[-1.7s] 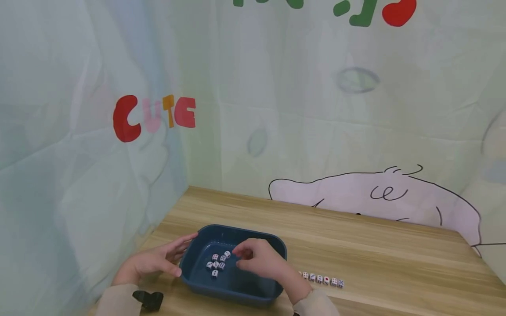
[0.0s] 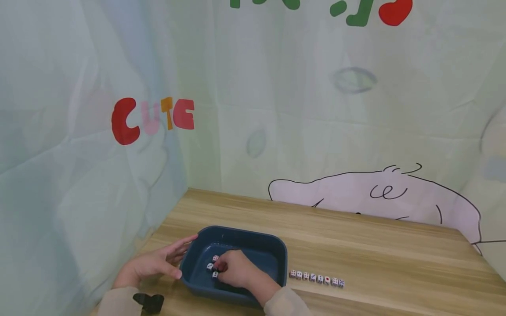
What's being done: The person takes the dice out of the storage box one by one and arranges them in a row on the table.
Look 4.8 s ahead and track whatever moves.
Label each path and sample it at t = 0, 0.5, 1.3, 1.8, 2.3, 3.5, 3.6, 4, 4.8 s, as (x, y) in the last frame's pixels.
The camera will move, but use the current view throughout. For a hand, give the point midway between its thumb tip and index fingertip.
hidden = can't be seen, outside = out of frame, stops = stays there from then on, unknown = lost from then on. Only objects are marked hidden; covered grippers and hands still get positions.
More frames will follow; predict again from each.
white die: (215, 275) (215, 275) (214, 276) (216, 277) (232, 266) (324, 265) (332, 268) (345, 275) (348, 282)
right hand: (208, 271) (207, 271) (205, 276) (208, 276) (223, 265) (311, 265) (318, 268) (332, 274) (335, 282)

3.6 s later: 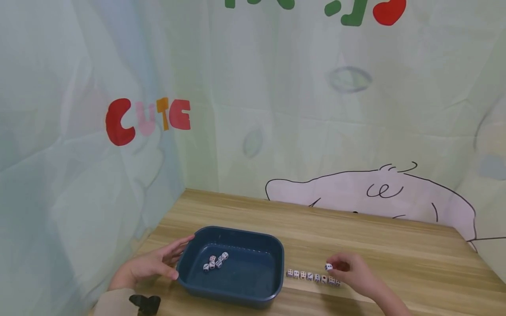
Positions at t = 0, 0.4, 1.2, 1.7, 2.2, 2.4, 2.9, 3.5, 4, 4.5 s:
white die: (329, 267) (342, 273) (345, 281) stops
right hand: (315, 267) (329, 273) (333, 281) (332, 280) (321, 260) (307, 254) (281, 246) (250, 245) (228, 251) (220, 252)

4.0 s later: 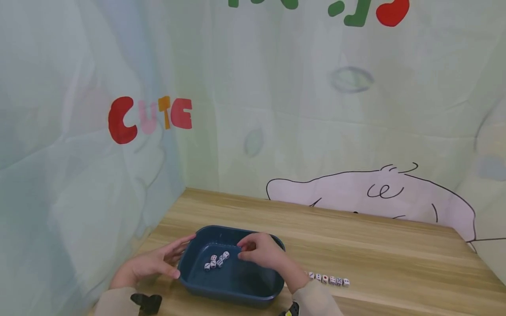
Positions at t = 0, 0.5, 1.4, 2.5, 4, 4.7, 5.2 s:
white die: (225, 255) (225, 255) (225, 255) (226, 254) (230, 255) (276, 250) (330, 261)
right hand: (230, 250) (222, 251) (217, 253) (218, 253) (221, 254) (264, 250) (317, 263)

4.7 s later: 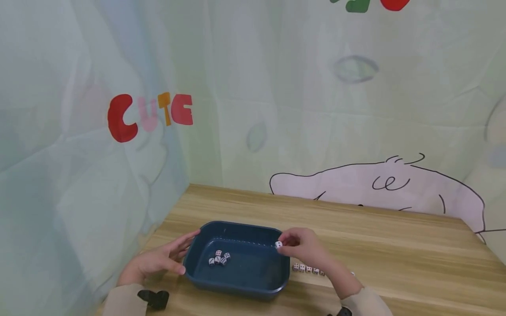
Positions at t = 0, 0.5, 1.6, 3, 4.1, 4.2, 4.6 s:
white die: (279, 245) (334, 255) (362, 273) (359, 277) stops
right hand: (268, 245) (321, 256) (349, 274) (346, 260) (267, 233) (262, 234) (236, 237)

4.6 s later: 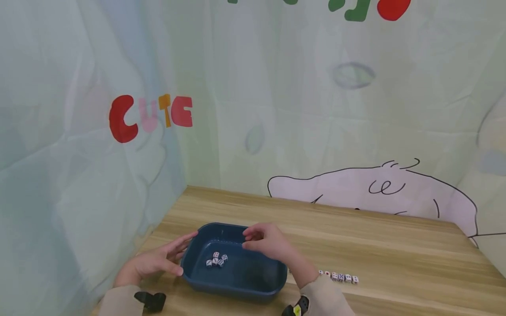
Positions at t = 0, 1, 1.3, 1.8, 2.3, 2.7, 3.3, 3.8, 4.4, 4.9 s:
white die: (225, 257) (225, 257) (225, 257) (225, 257) (225, 257) (226, 258) (227, 259) (225, 254) (242, 248) (271, 246)
right hand: (234, 238) (219, 244) (219, 247) (219, 255) (219, 257) (218, 259) (218, 260) (217, 255) (233, 248) (260, 245)

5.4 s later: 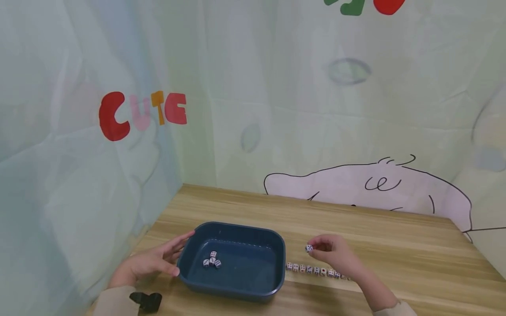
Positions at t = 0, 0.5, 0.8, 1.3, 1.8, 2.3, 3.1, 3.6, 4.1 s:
white die: (309, 248) (349, 262) (358, 268) (361, 275) stops
right hand: (297, 248) (335, 262) (345, 268) (350, 273) (348, 274) (348, 271) (307, 233) (265, 235) (238, 240)

